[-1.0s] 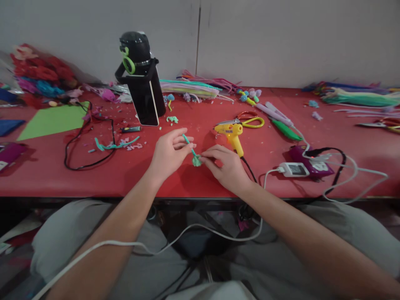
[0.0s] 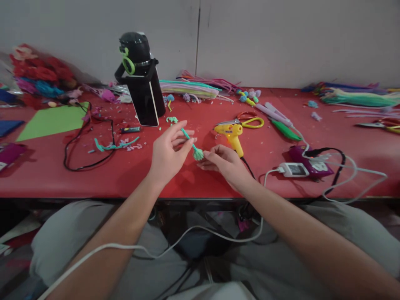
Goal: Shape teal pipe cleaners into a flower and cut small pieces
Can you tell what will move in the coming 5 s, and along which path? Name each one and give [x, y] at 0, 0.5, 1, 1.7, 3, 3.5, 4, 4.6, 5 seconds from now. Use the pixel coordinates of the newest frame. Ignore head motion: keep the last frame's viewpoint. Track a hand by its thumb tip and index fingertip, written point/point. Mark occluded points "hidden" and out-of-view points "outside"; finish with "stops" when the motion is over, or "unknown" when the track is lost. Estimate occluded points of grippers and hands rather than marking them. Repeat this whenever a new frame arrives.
teal pipe cleaner flower with stem: [195, 149] [198, 151] [198, 151] [198, 150] [185, 147] [184, 146] stops
yellow hot glue gun: [231, 133] [231, 133] [231, 133] [231, 133] [231, 133] [230, 132] [214, 149] stops
left hand: [195, 141]/[189, 123] [197, 144]/[194, 124] [199, 144]/[196, 124] [199, 143]/[195, 123] [185, 138]/[181, 114] [184, 138]/[182, 120] [179, 135]/[177, 118] stops
right hand: [203, 150]/[212, 156] [202, 153]/[214, 158] [202, 154]/[213, 158] [203, 154]/[210, 157] [223, 140]/[236, 153] [220, 140]/[230, 146] [206, 158]/[208, 163] [204, 159]/[208, 165] [204, 159]/[212, 166]

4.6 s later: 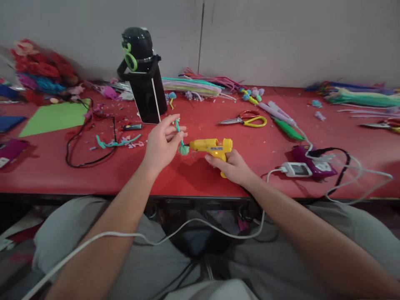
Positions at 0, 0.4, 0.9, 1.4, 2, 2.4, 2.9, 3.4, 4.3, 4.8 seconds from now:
teal pipe cleaner flower with stem: [182, 144] [182, 144] [180, 143] [165, 138] [161, 138] [164, 141] [172, 143] [200, 161] [203, 162] [198, 156]
yellow hot glue gun: [215, 148] [215, 148] [214, 151] [233, 129] stops
small light green pipe cleaner piece: hidden hidden hidden hidden hidden [180, 118] [183, 124] [203, 147] [207, 149] [208, 150]
left hand: [183, 133]/[182, 116] [182, 133]/[181, 116] [180, 131]/[178, 115] [166, 125]/[159, 109] [161, 128]/[157, 107] [160, 130]/[159, 109] [172, 133]/[171, 116] [205, 149]/[207, 135] [209, 151]/[207, 138] [202, 143]/[199, 127]
right hand: [206, 158]/[210, 163] [206, 158]/[214, 165] [206, 160]/[207, 163] [224, 138]/[236, 135] [178, 119]/[179, 119] [181, 120]/[180, 119] [187, 125]/[183, 127] [205, 146]/[210, 152] [213, 152]/[210, 154] [215, 153]/[211, 156]

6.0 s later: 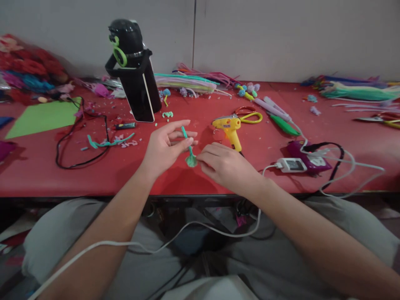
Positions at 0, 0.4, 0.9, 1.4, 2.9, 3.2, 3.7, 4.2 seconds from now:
teal pipe cleaner flower with stem: [191, 154] [190, 148] [192, 151] [190, 150] [183, 147] [181, 147] [176, 145] [176, 145]
yellow hot glue gun: [229, 125] [229, 125] [229, 125] [229, 125] [229, 125] [229, 126] [211, 148] [211, 148]
left hand: [196, 140]/[191, 123] [192, 135]/[187, 118] [195, 140]/[192, 120] [194, 138]/[190, 120] [185, 133]/[181, 119] [185, 133]/[182, 123] [178, 131]/[178, 123] [176, 132]/[178, 123]
right hand: [200, 161]/[198, 166] [203, 152]/[205, 152] [196, 157]/[210, 156] [199, 158]/[195, 159] [228, 157]/[252, 162] [220, 138]/[232, 142] [204, 159]/[205, 161] [203, 159]/[202, 158]

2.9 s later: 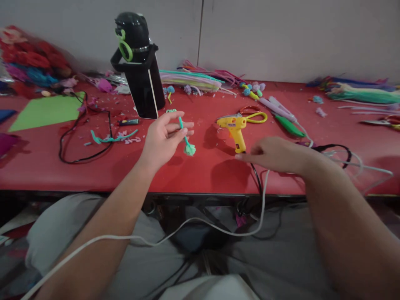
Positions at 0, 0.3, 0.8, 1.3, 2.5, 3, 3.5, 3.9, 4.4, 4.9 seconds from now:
teal pipe cleaner flower with stem: [188, 144] [186, 145] [181, 142] [181, 142] [160, 135] [162, 137] [163, 139] [176, 145] [177, 145] [189, 150]
yellow hot glue gun: [234, 125] [235, 125] [216, 146] [216, 146] [231, 125] stops
small light green pipe cleaner piece: hidden hidden hidden hidden [180, 122] [178, 124] [177, 123] [177, 126] [184, 132] [191, 134]
left hand: [190, 130]/[186, 116] [190, 130]/[187, 119] [183, 128]/[183, 120] [181, 128]/[183, 120] [160, 118]/[159, 109] [161, 124]/[163, 113] [162, 126]/[165, 116] [176, 129]/[176, 121] [180, 128]/[178, 123] [192, 133]/[189, 128]
right hand: [233, 156]/[257, 161] [224, 136]/[236, 141] [208, 157]/[208, 159] [207, 157]/[205, 156] [228, 112]/[234, 102] [182, 122]/[181, 125] [178, 121]/[178, 123] [183, 128]/[182, 130] [196, 134]/[186, 135] [193, 133]/[193, 139]

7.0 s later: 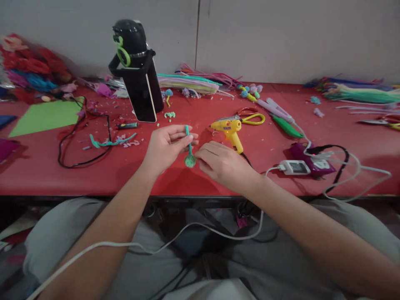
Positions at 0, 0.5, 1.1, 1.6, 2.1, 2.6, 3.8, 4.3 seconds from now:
teal pipe cleaner flower with stem: [190, 154] [187, 148] [191, 150] [190, 153] [187, 147] [190, 149] [193, 152] [185, 146]
left hand: [198, 136]/[194, 130] [190, 130]/[186, 124] [195, 133]/[189, 127] [195, 135]/[191, 130] [188, 130]/[185, 123] [194, 133]/[190, 126] [200, 138]/[197, 131] [188, 130]/[186, 122]
right hand: [198, 159]/[195, 162] [199, 153]/[199, 154] [199, 154]/[198, 160] [198, 157]/[196, 165] [201, 149]/[202, 149] [193, 155]/[200, 152] [196, 157]/[199, 155] [220, 151]/[224, 158]

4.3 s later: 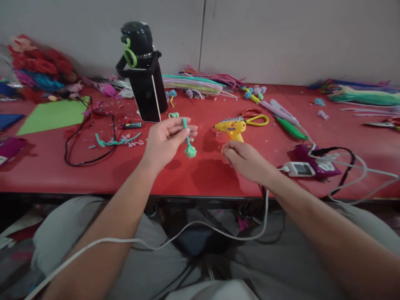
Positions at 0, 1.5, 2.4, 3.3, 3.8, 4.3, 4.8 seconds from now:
teal pipe cleaner flower with stem: [189, 146] [184, 146] [184, 146] [177, 141] [171, 140] [187, 150] [195, 156]
yellow hot glue gun: [234, 128] [219, 149] [219, 149] [239, 126] stops
small light green pipe cleaner piece: [192, 140] [192, 140] [192, 140] [192, 140] [191, 140] [200, 142] [202, 141]
left hand: [193, 130]/[190, 121] [187, 132]/[186, 116] [184, 131]/[185, 116] [176, 124]/[174, 109] [172, 122]/[170, 108] [190, 135]/[192, 121] [202, 144]/[202, 128]
right hand: [223, 151]/[228, 158] [210, 158]/[216, 168] [210, 158]/[217, 168] [228, 135]/[240, 132] [195, 141]/[192, 141] [202, 144]/[203, 144] [204, 144]/[210, 138]

